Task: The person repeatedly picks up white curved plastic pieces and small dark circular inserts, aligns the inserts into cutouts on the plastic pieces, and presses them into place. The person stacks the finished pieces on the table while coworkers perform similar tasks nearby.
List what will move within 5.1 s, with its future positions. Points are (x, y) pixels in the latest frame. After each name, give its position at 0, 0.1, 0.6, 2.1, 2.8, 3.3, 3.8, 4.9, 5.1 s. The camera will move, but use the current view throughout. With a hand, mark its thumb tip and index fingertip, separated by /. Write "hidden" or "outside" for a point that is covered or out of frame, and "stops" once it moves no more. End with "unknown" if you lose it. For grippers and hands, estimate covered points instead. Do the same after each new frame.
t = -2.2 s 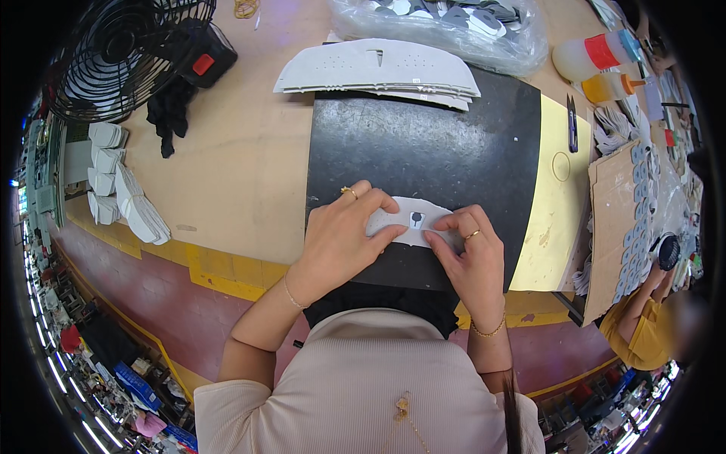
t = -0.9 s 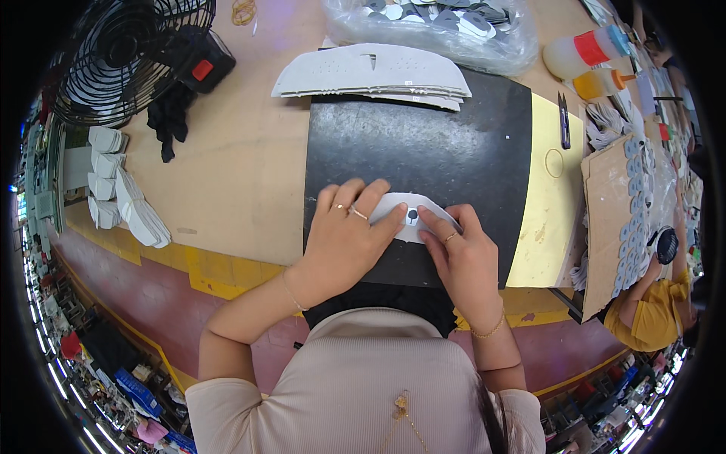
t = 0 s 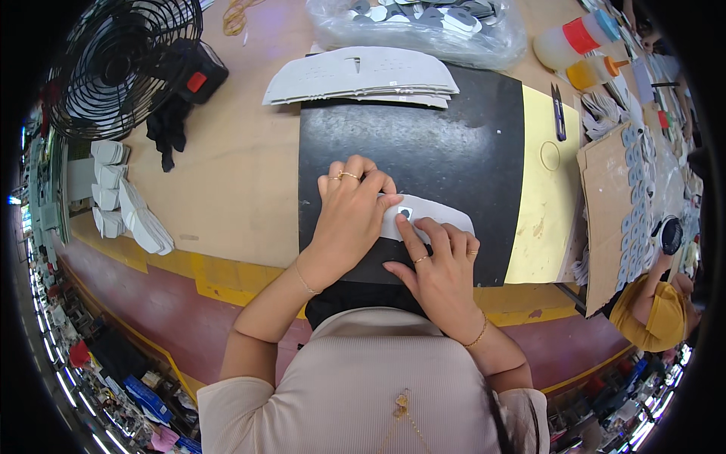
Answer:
left hand: (395, 199)/(388, 194) (394, 198)/(388, 193) (391, 203)/(399, 190) (383, 242)/(403, 213) (379, 238)/(399, 207) (379, 240)/(393, 207) (383, 244)/(392, 215) (398, 200)/(394, 186) (400, 197)/(393, 189)
right hand: (390, 267)/(400, 220) (391, 266)/(400, 221) (426, 241)/(413, 199) (425, 205)/(431, 199) (423, 211)/(431, 202) (421, 209)/(429, 202) (423, 231)/(418, 207) (421, 249)/(407, 215) (424, 246)/(406, 213)

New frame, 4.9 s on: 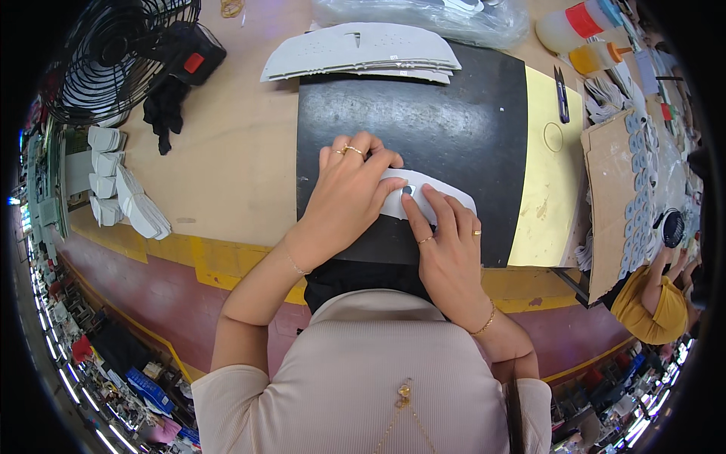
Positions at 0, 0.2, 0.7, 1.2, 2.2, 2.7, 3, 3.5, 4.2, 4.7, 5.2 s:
white curved piece with cutout: (405, 195) (404, 197) (402, 197) (403, 195) (395, 191) (512, 160) stops
white curved piece with cutout: (361, 48) (361, 48) (361, 48) (361, 48) (361, 48) (361, 48) (371, 47) (370, 45) (407, 294) (406, 249) (411, 212)
small insert with dark circle: (407, 190) (408, 191) (406, 192) (405, 190) (410, 192) (527, 164) stops
small insert with dark circle: hidden hidden hidden hidden hidden hidden hidden (634, 143) (414, 210) stops
left hand: (399, 183)/(395, 168) (401, 179)/(394, 171) (402, 177)/(395, 167) (377, 197)/(393, 175) (343, 121)/(348, 93) (319, 50)/(305, 30) (320, 51)/(313, 43) (329, 64)/(322, 56) (361, 322)/(376, 319) (381, 241)/(387, 237) (395, 222)/(395, 202)
right hand: (423, 234)/(409, 197) (427, 231)/(407, 196) (431, 226)/(412, 190) (427, 231)/(417, 183) (433, 198)/(438, 184) (595, 168)/(598, 162) (624, 147)/(632, 148) (630, 135)/(633, 143) (434, 197)/(440, 183) (447, 256)/(441, 240) (431, 227)/(441, 223)

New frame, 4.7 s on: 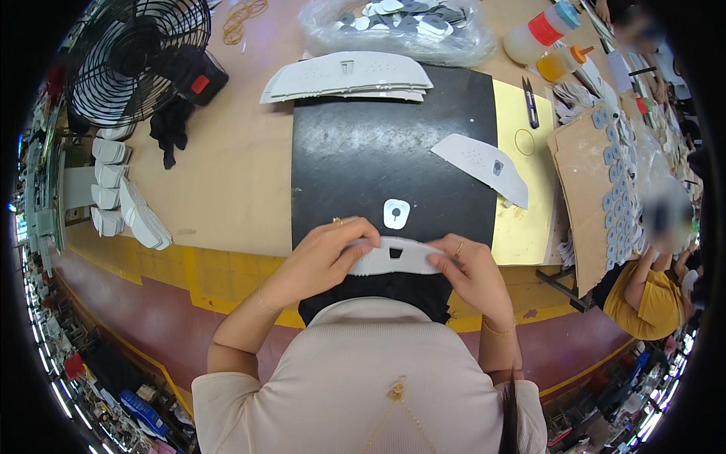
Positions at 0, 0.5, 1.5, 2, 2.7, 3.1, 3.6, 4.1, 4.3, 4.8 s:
white curved piece with cutout: (392, 257) (396, 223) (395, 222) (395, 222) (395, 221) stops
left hand: (368, 245)/(373, 241) (380, 228)/(379, 210) (380, 226)/(378, 209) unknown
right hand: (431, 257)/(424, 244) (413, 232)/(422, 226) (410, 227)/(422, 227) unknown

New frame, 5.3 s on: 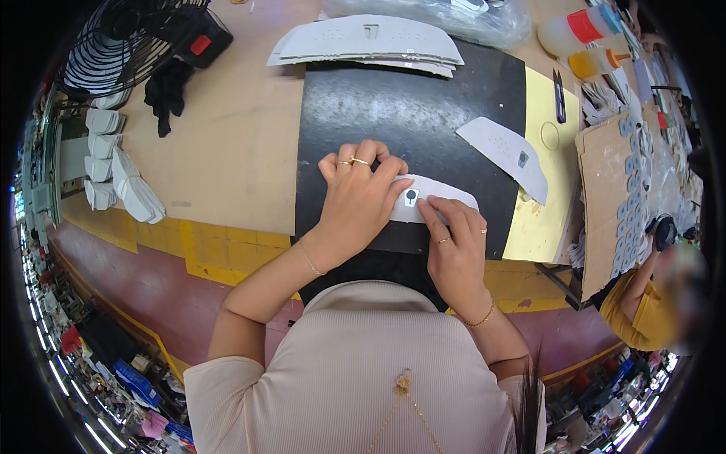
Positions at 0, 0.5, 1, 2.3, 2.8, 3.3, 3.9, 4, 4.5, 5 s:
white curved piece with cutout: (406, 199) (406, 198) (403, 198) (415, 193) (499, 148) (508, 154) stops
white curved piece with cutout: (368, 37) (368, 37) (368, 37) (368, 37) (384, 40) (382, 39) (384, 38) (383, 38) (379, 37) (224, 136)
small insert with dark circle: (411, 196) (409, 196) (410, 195) (433, 194) (522, 153) stops
small insert with dark circle: hidden hidden hidden hidden hidden hidden (618, 117) (616, 115) (645, 126) (380, 162)
left hand: (406, 182)/(400, 172) (390, 189)/(394, 176) (376, 229)/(395, 200) (336, 41)/(327, 17) (332, 42)/(329, 27) (325, 42)/(326, 31) (327, 44)/(330, 33) (326, 45)/(330, 35) (318, 50)/(321, 36) (212, 135)/(207, 125)
right hand: (432, 229)/(424, 203) (432, 229)/(426, 198) (441, 231)/(418, 195) (451, 193)/(455, 190) (539, 149)/(547, 144) (603, 116)/(612, 126) (607, 113)/(613, 132) (609, 114)/(614, 131) (629, 116)/(629, 125) (383, 168)/(387, 150)

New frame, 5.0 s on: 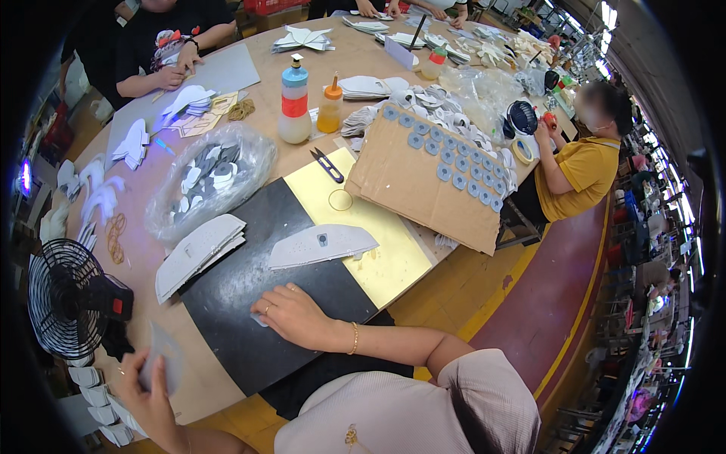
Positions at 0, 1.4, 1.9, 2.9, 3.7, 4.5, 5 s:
white curved piece with cutout: (162, 358) (286, 371) (286, 371) (319, 339) (322, 340) (311, 334) (303, 321)
left hand: (156, 360)/(151, 356) (267, 374)/(262, 372) (266, 374)/(262, 372) (284, 348)/(283, 346) (287, 349)/(285, 347) (270, 346)/(269, 342) (280, 339)/(274, 330)
right hand: (262, 320)/(256, 309) (309, 365)/(300, 353) (306, 361)/(303, 350) (317, 335)/(320, 330) (322, 333)/(325, 327) (310, 321)/(307, 318) (301, 324)/(301, 313)

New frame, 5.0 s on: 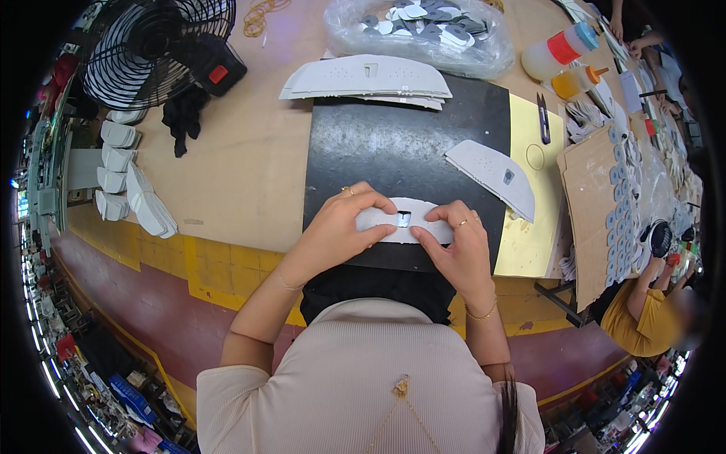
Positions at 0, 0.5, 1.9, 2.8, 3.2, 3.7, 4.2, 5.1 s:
white curved piece with cutout: (404, 220) (405, 215) (404, 215) (404, 213) (401, 214) (398, 213) (393, 216) (501, 174)
white curved piece with cutout: (368, 76) (368, 76) (368, 76) (368, 76) (368, 76) (368, 76) (368, 76) (382, 72)
small insert with dark circle: (404, 218) (404, 218) (404, 218) (403, 211) (404, 211) (400, 208) (398, 208) (487, 164)
left hand: (389, 227)/(390, 213) (393, 222)/(391, 207) (391, 221)/(391, 207) (387, 222)/(390, 209) (383, 241)/(391, 215) (383, 243)/(395, 218) (349, 79)/(339, 57) (325, 87)/(335, 74)
right hand: (419, 228)/(432, 220) (419, 225)/(434, 216) (417, 223)/(432, 217) (418, 224)/(423, 208) (424, 237)/(417, 212) (425, 227)/(412, 199) (411, 217)/(416, 204) (591, 146)/(592, 141)

